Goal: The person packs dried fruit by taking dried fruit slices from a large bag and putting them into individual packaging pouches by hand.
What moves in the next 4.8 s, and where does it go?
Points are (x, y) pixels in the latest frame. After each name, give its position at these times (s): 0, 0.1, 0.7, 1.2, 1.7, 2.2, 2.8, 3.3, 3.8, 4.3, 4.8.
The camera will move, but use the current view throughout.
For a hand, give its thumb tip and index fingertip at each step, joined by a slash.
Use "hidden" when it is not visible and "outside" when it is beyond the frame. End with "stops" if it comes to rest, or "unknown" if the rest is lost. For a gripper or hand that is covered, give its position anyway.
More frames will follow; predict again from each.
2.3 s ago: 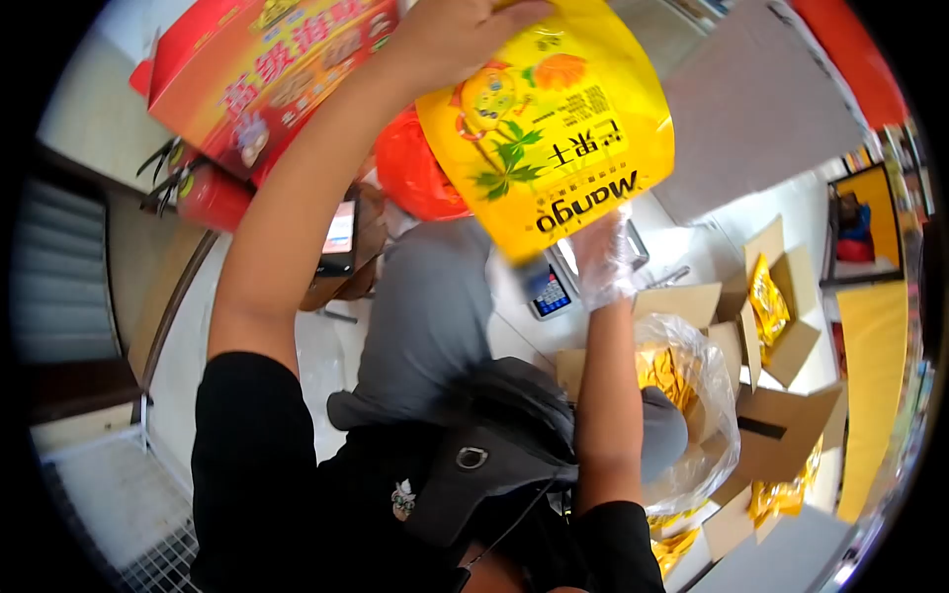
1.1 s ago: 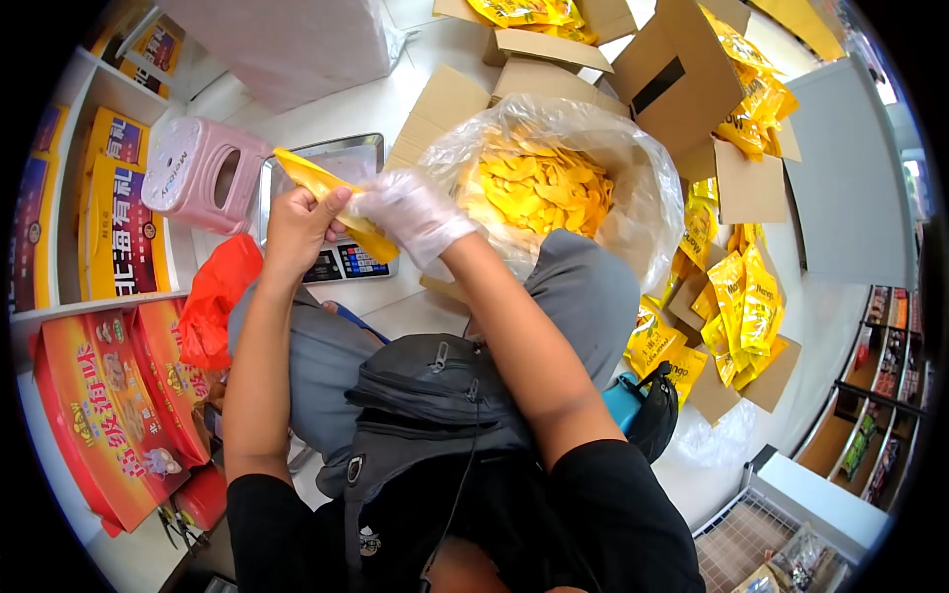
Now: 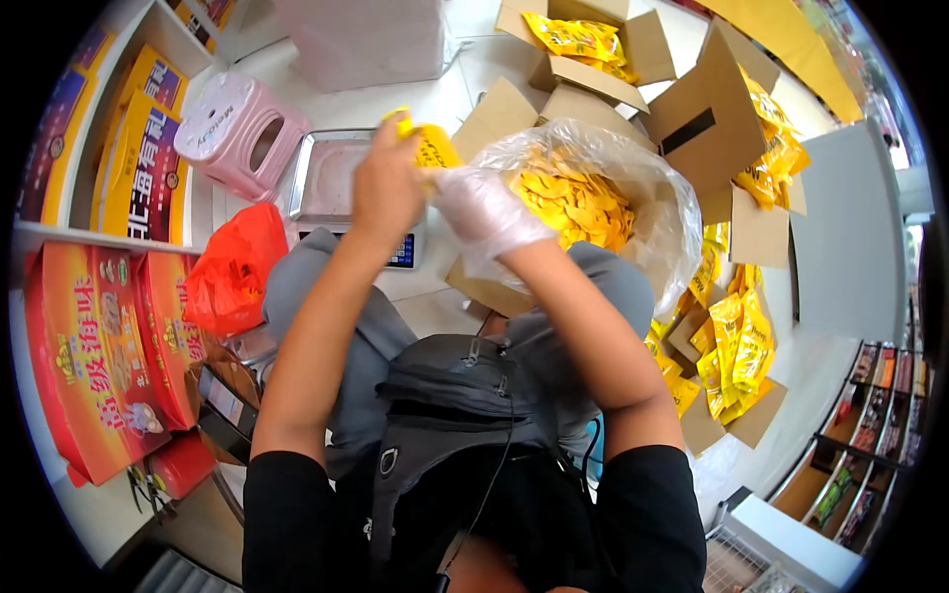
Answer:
yellow Mango packaging pouch: (427, 148) (440, 154) (398, 116) (525, 105) (520, 148) (577, 219) (504, 238) (494, 177) (526, 205) (507, 191) (528, 180)
left hand: (417, 169)/(428, 150) (443, 179)/(450, 159) (441, 149)/(456, 121) (496, 118)/(512, 117) (492, 124)/(507, 112) (557, 200)/(579, 192) (477, 220)/(503, 202) (454, 166)/(481, 137) (488, 203)/(517, 173) (465, 187)/(490, 148) (478, 168)/(496, 125)
right hand: (440, 197)/(427, 183) (452, 213)/(435, 201) (411, 143)/(403, 125) (510, 140)/(520, 141) (608, 88)/(602, 70) (560, 57)/(611, 40) (576, 224)/(572, 188) (540, 228)/(534, 189) (537, 217)/(531, 186) (545, 206)/(549, 183) (553, 203)/(546, 185)

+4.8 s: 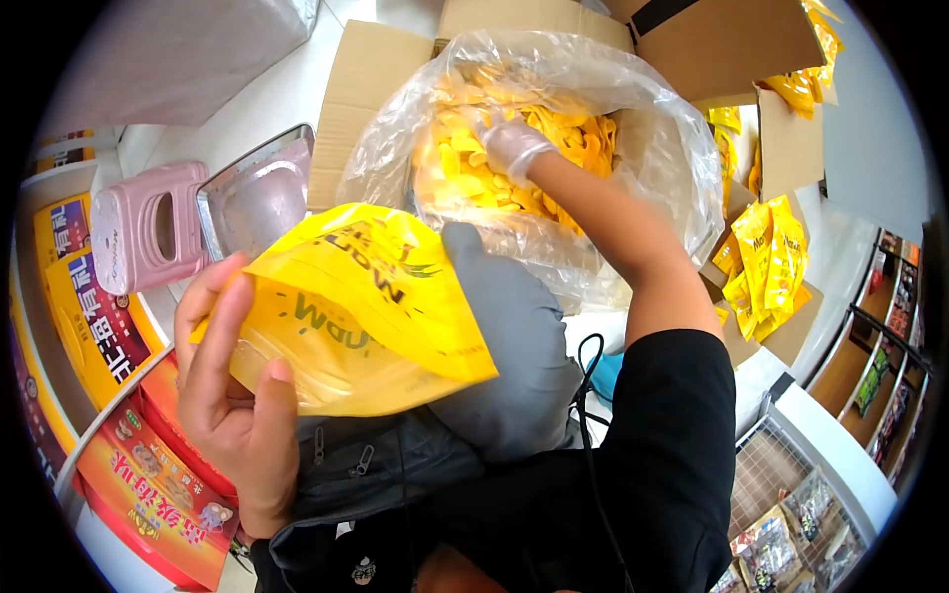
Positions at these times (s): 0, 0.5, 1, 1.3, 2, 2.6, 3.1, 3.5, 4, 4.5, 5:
yellow Mango packaging pouch: (356, 311) (387, 311) (399, 306) (497, 275) (403, 211) (375, 258) (387, 261) (387, 258) (389, 257) (417, 256) (453, 232)
handful of dried mango slices: hidden (499, 97) (666, 142) (588, 247) hidden hidden hidden hidden hidden hidden hidden
handful of dried mango slices: hidden hidden hidden hidden hidden hidden hidden hidden (461, 145) (466, 155) (475, 250)
left hand: (268, 358)/(246, 274) (322, 353)/(325, 259) (333, 344)/(335, 239) (438, 292)/(464, 173) (359, 235)/(387, 179) (292, 283)/(306, 215) (310, 284)/(322, 218) (317, 279)/(331, 215) (322, 277)/(337, 214) (364, 272)/(369, 228) (422, 260)/(425, 179)
right hand: (494, 150)/(479, 125) (496, 130)/(499, 120) (666, 176)/(654, 107) (572, 284)/(563, 225) (442, 207)/(455, 180) (464, 181)/(441, 150) (447, 170)/(434, 164) (444, 148)/(443, 140) (456, 154)/(465, 127) (469, 171)/(468, 161) (458, 296)/(484, 177)

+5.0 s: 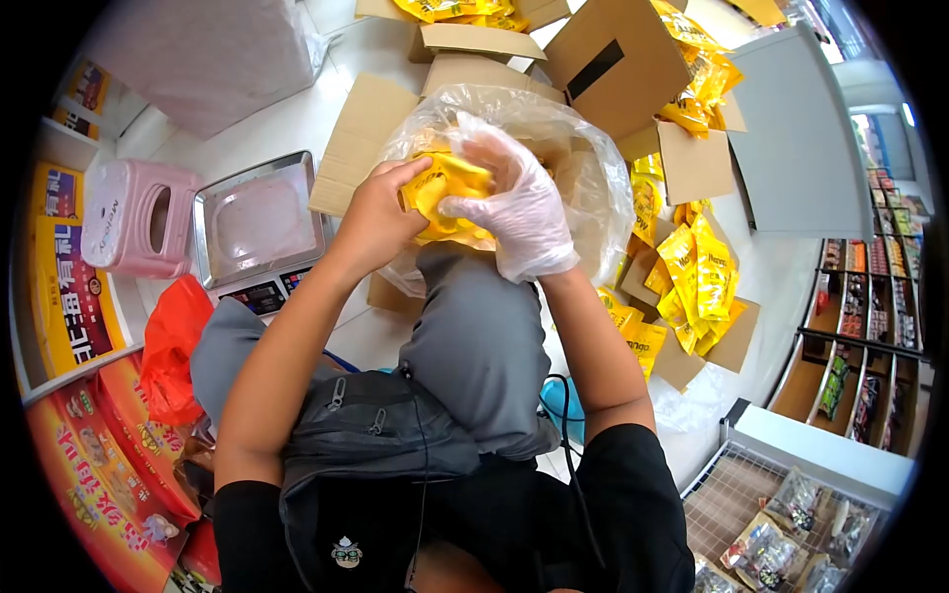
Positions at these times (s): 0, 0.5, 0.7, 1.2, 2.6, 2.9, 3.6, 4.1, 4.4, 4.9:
yellow Mango packaging pouch: (442, 197) (403, 220) (400, 224) (403, 224) (432, 211) (419, 217) (240, 165) (204, 153) (206, 188) (257, 231)
handful of dried mango slices: hidden hidden hidden (537, 193) (424, 207) hidden hidden hidden hidden hidden
left hand: (420, 213)/(427, 163) (388, 226)/(403, 173) (382, 228)/(400, 175) (375, 229)/(394, 173) (404, 233)/(415, 195) (379, 234)/(395, 178) (162, 210)/(146, 172) (159, 256)/(174, 238) (144, 257)/(144, 260) (126, 279)/(126, 268)
right hand: (458, 195)/(473, 141) (511, 225)/(522, 223) (516, 238)/(522, 238) (525, 198)/(538, 198) (403, 222)/(419, 180) (395, 237)/(400, 221) (219, 198)/(231, 164) (91, 193)/(103, 169) (156, 188)/(164, 174) (317, 219)/(325, 232)

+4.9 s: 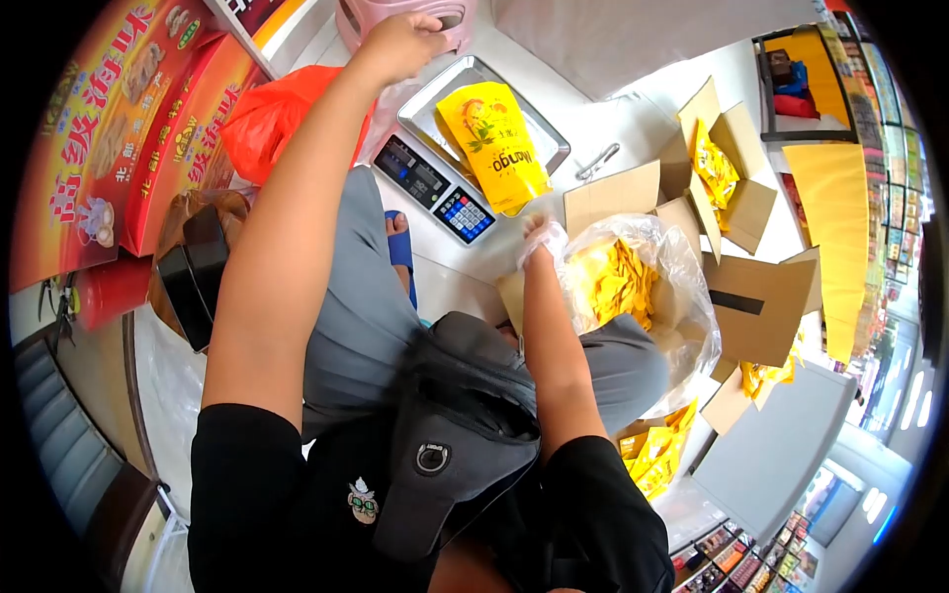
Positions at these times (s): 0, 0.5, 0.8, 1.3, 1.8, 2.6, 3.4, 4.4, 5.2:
small bunch of dried mango slices: hidden hidden hidden hidden (523, 212) (657, 292) (599, 143) hidden hidden
left hand: (451, 42)/(440, 30) (437, 43)/(433, 33) (490, 96)/(489, 72) (495, 129)/(496, 111) (505, 109)/(500, 90) (435, 68)/(429, 45) (586, 140)/(571, 139) (593, 180)/(581, 182) (591, 177)/(587, 161)
right hand: (544, 198)/(535, 210) (536, 203)/(528, 211) (522, 201)/(528, 201) (536, 159)/(525, 150) (515, 224)/(518, 235) (648, 302)/(650, 304) (589, 145)/(580, 146) (642, 328)/(648, 328) (617, 299)/(617, 294)

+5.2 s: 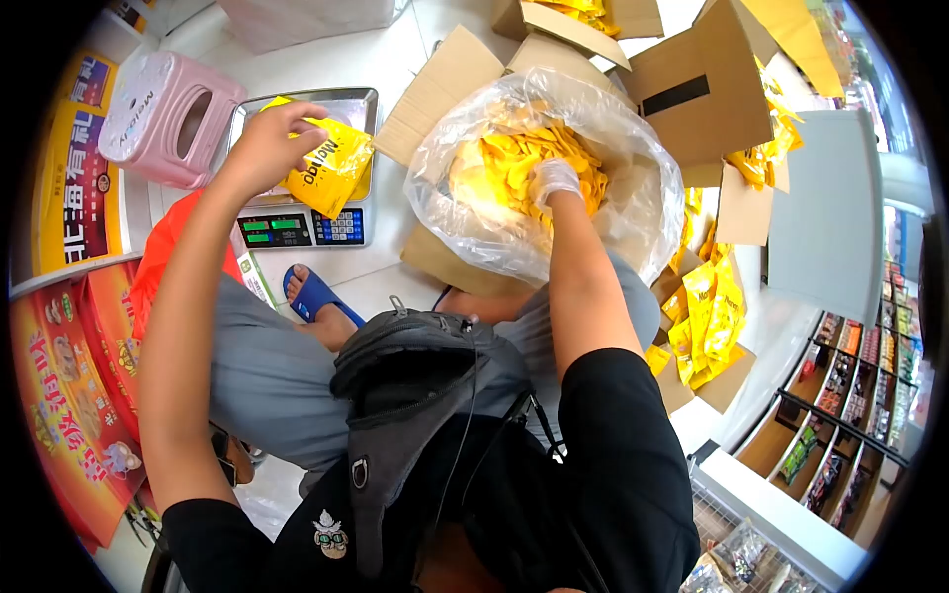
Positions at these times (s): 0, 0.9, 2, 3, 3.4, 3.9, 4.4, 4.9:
yellow Mango packaging pouch: (322, 159) (322, 159) (322, 159) (307, 153) (284, 139) (198, 167) (225, 299) (215, 300)
dried mango slice: hidden hidden (287, 174) (325, 91) (326, 96) outside hidden hidden
left hand: (325, 133)/(324, 117) (172, 177)/(176, 173) (147, 191)/(152, 189) (336, 213)/(317, 186) (279, 174)/(273, 168) unknown
right hand: (539, 183)/(538, 176) (307, 148)/(308, 138) (280, 166)/(304, 136) (321, 85)/(339, 80) (345, 87)/(345, 71) outside unknown

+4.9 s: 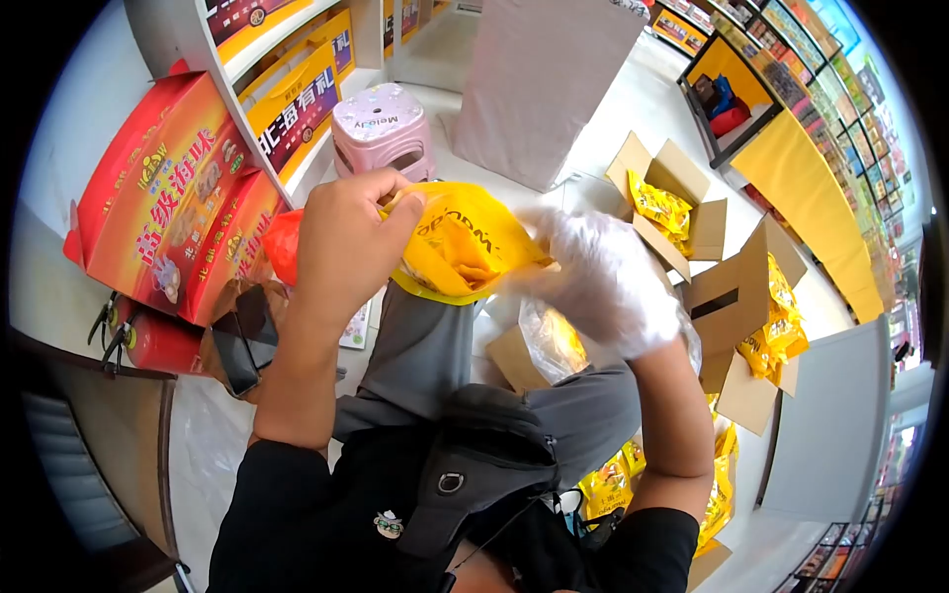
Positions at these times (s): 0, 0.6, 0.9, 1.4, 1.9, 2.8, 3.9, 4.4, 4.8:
yellow Mango packaging pouch: (457, 242) (473, 256) (468, 256) (465, 249) (472, 241) (500, 255) (456, 242) (492, 265) (481, 260)
left hand: (416, 195)/(405, 199) (463, 238)/(471, 209) (470, 225)/(471, 209) (464, 206)/(468, 195) (433, 192)/(438, 176) (418, 195)/(429, 179) (460, 203)/(473, 186) (519, 230)/(530, 221) (468, 217)/(484, 205)
right hand: (520, 269)/(522, 223) (528, 244)/(541, 242) (524, 238)/(533, 234) (510, 225)/(519, 221) (502, 210)/(505, 198) (470, 229)/(473, 224) (548, 229)/(554, 225) (542, 250)/(553, 242) (543, 258)/(548, 249)

